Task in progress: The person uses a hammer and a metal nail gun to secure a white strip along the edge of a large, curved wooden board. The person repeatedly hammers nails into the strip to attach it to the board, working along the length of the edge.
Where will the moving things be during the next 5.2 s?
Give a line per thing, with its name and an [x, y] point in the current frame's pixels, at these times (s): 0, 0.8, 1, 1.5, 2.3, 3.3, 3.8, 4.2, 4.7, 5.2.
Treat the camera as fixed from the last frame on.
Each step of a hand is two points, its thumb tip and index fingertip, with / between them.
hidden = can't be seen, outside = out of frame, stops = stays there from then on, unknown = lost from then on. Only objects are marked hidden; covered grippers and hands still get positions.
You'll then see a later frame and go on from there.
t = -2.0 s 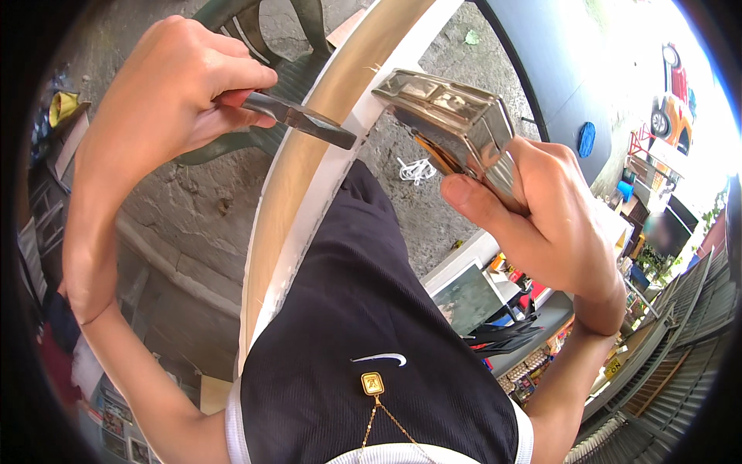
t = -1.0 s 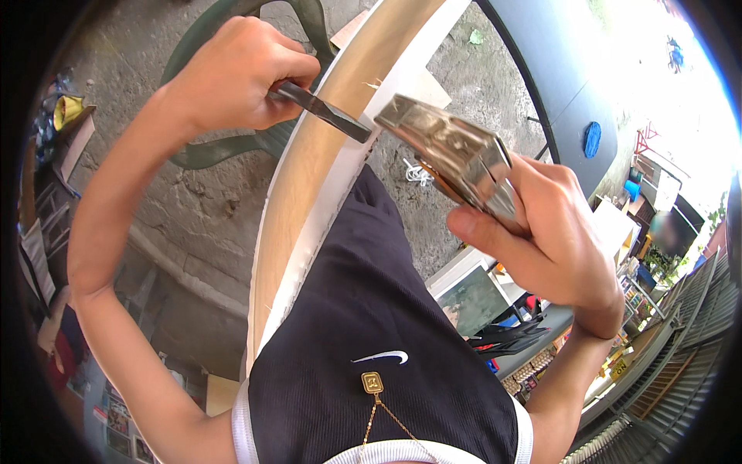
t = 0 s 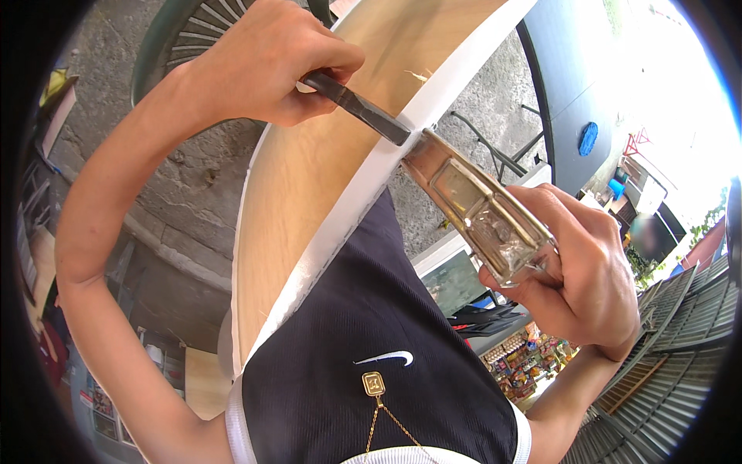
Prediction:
metal staple gun: [481, 209] [495, 206] [494, 193] [524, 114] [492, 117] [499, 129] [496, 180] [491, 195] [500, 193] [498, 193]
red-handled metal pliers: [354, 104] [361, 102] [357, 99] [349, 94] [289, 86] [338, 81] [353, 101] [368, 103] [377, 104] [376, 105]
large wooden board with white-edged canvas: [336, 162] [330, 166] [326, 165] [333, 155] [331, 121] [371, 120] [350, 126] [364, 149] [368, 152] [373, 152]
left hand: [339, 94]/[319, 81] [325, 97]/[317, 76] [333, 93]/[319, 75] [327, 94]/[317, 78] [296, 102]/[291, 85] [293, 87]/[291, 59] [326, 105]/[330, 85] [341, 105]/[344, 86] [346, 102]/[344, 87] [341, 108]/[345, 95]
right hand: [499, 278]/[502, 199] [476, 266]/[504, 216] [472, 244]/[504, 212] [498, 188]/[541, 204] [492, 176]/[481, 142] [498, 191]/[507, 173] [502, 242]/[515, 203] [498, 261]/[513, 210] [505, 257]/[526, 226] [491, 257]/[516, 206]

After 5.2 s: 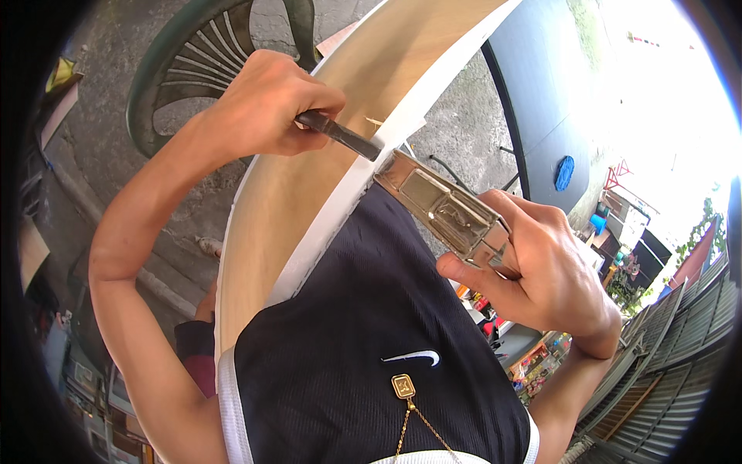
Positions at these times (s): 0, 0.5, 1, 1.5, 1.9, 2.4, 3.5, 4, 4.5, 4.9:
metal staple gun: [446, 209] [443, 199] [445, 144] [445, 140] [447, 143] [449, 145] [469, 196] [470, 197] [497, 128] [485, 117]
red-handled metal pliers: [336, 132] [332, 133] [291, 115] [309, 86] [313, 94] [313, 90] [353, 120] [359, 124] [354, 119] [330, 87]
large wooden board with white-edged canvas: [325, 172] [321, 163] [324, 139] [331, 135] [332, 142] [332, 143] [327, 159] [329, 162] [329, 146] [331, 133]
left hand: [304, 135]/[307, 121] [314, 137]/[312, 121] [259, 129]/[273, 103] [273, 93]/[299, 60] [273, 101]/[261, 67] [271, 101]/[258, 59] [375, 78]/[315, 107] [379, 86]/[310, 111] [368, 102]/[297, 94] [296, 117]/[288, 65]
right hand: [439, 274]/[467, 223] [434, 252]/[472, 236] [445, 207]/[461, 199] [445, 206]/[451, 188] [447, 203]/[455, 190] [452, 207]/[461, 192] [469, 266]/[479, 207] [462, 254]/[477, 211] [487, 197]/[524, 205] [477, 180]/[491, 187]

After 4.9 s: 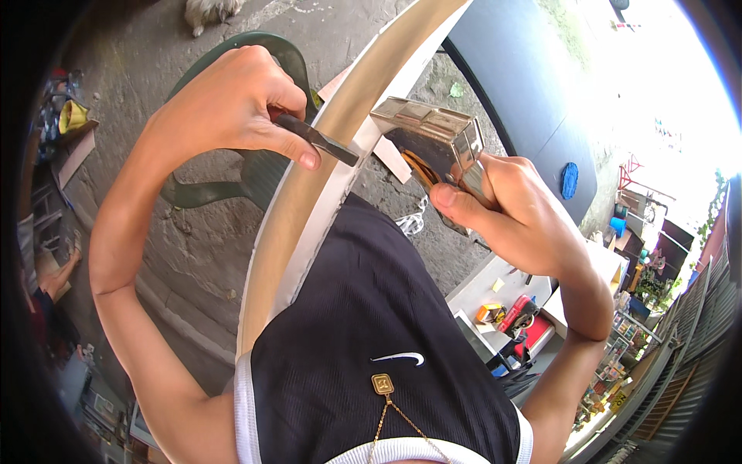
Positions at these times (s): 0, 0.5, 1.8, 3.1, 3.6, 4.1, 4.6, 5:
metal staple gun: [436, 140] [423, 155] [425, 161] [425, 161] [427, 161] [439, 161] [439, 197] [436, 193]
red-handled metal pliers: [313, 137] [306, 142] [318, 123] [309, 132] [311, 128] [333, 143] [346, 147] [346, 146]
large wooden board with white-edged canvas: [319, 174] [328, 175] [328, 165] [324, 173] [318, 172] [325, 183] [329, 193] [323, 190]
left hand: [289, 164]/[278, 122] [278, 155]/[287, 121] [287, 136]/[303, 110] [272, 138]/[288, 113] [281, 142]/[287, 113] [309, 146]/[310, 131] [327, 162]/[319, 138] [326, 159]/[317, 139]
right hand: [433, 195]/[457, 201] [434, 204]/[452, 204] [427, 211]/[456, 216] [429, 214]/[466, 218] [436, 213]/[447, 202] [444, 216]/[465, 205] [445, 247]/[462, 218] [439, 246]/[458, 217]

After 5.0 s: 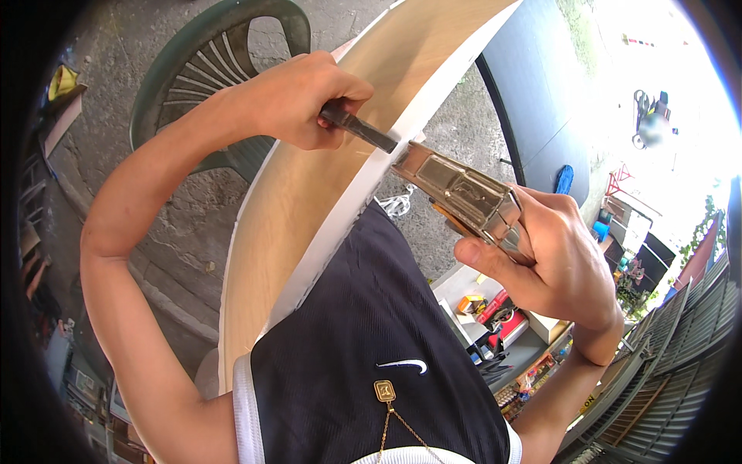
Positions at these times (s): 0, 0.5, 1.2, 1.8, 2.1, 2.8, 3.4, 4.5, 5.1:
metal staple gun: [461, 197] [461, 160] [426, 156] [380, 219] [377, 219] [348, 209] [367, 189] [382, 201] [390, 196]
red-handled metal pliers: [356, 126] [336, 119] [289, 92] [261, 83] [256, 87] [222, 83] [219, 103] [258, 79] [275, 113]
large wooden board with white-edged canvas: [328, 176] [316, 159] [405, 41] [393, 31] [383, 31] [308, 57] [291, 92] [316, 112] [307, 139]
left hand: [330, 138]/[324, 114] [321, 129]/[316, 110] [305, 120]/[321, 104] [280, 113]/[291, 92] [271, 115]/[284, 94] [238, 113]/[262, 83] [229, 117]/[217, 104] [224, 81]/[244, 49] [235, 103]/[256, 88]
right hand: [459, 257]/[480, 226] [457, 223]/[482, 216] [416, 174]/[410, 167] [369, 219]/[372, 230] [361, 222]/[368, 230] [342, 200]/[347, 216] [361, 184]/[363, 197] [376, 193]/[378, 205] [385, 188]/[390, 201]

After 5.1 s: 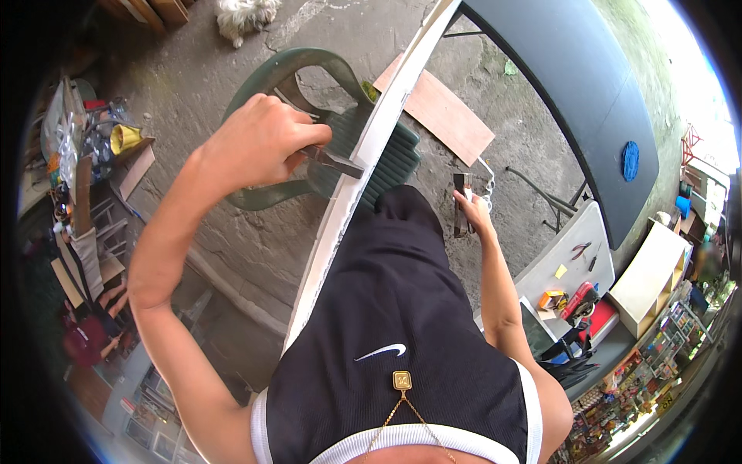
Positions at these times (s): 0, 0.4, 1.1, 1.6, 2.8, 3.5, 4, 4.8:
metal staple gun: [461, 200] [460, 203] [463, 205] [461, 206] [458, 207] [461, 203] [501, 195] [472, 225]
red-handled metal pliers: [328, 159] [322, 159] [322, 162] [333, 168] [332, 163] [342, 164] [363, 170] [386, 170]
large wooden board with white-edged canvas: [357, 174] [347, 183] [349, 183] [359, 189] [359, 200] [365, 199] [361, 204] [361, 210]
left hand: [296, 157]/[307, 145] [266, 162]/[274, 142] [270, 162]/[283, 140] [287, 164]/[313, 137] [282, 157]/[280, 140] [291, 161]/[303, 145] [328, 165]/[335, 154] [345, 170]/[350, 158]
right hand: [454, 193]/[463, 204] [453, 196]/[461, 208] [457, 195]/[463, 206] [457, 195]/[461, 209] [454, 198]/[458, 209] [459, 192]/[464, 205] [482, 239]/[501, 208] [479, 270]/[483, 226]

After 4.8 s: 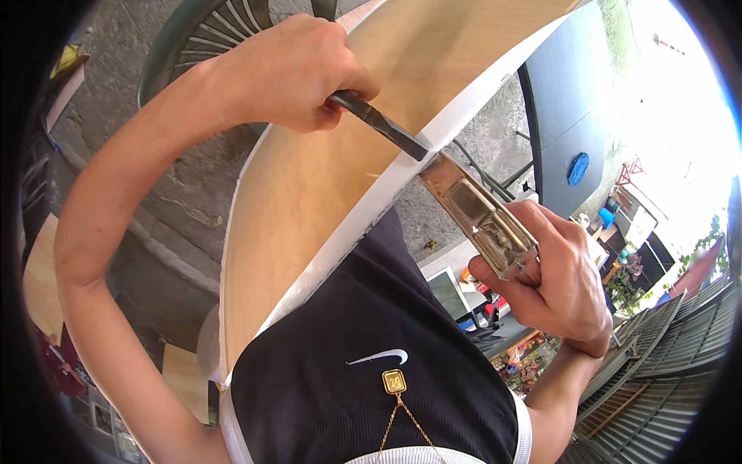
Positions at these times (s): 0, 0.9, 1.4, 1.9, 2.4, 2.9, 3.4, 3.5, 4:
metal staple gun: [481, 217] [493, 194] [500, 154] [546, 38] [529, 33] [529, 40] [551, 84] [557, 117] [493, 208]
red-handled metal pliers: [377, 121] [384, 109] [366, 101] [326, 77] [345, 58] [354, 73] [340, 81] [353, 92] [373, 113]
large wooden board with white-edged canvas: [342, 168] [335, 166] [334, 157] [348, 147] [351, 150] [359, 156] [342, 146] [344, 152] [367, 160]
left hand: [320, 108]/[335, 94] [322, 100]/[334, 89] [310, 96]/[326, 85] [294, 99]/[295, 63] [291, 66]/[288, 20] [307, 69]/[300, 28] [297, 78]/[313, 60] [308, 89]/[325, 72] [334, 109]/[348, 91]
right hand: [479, 268]/[495, 222] [479, 240]/[508, 221] [473, 218]/[507, 198] [440, 66]/[522, 47] [439, 60]/[508, 45] [434, 73]/[504, 48] [468, 112]/[508, 78] [484, 163]/[513, 122] [491, 255]/[505, 212]

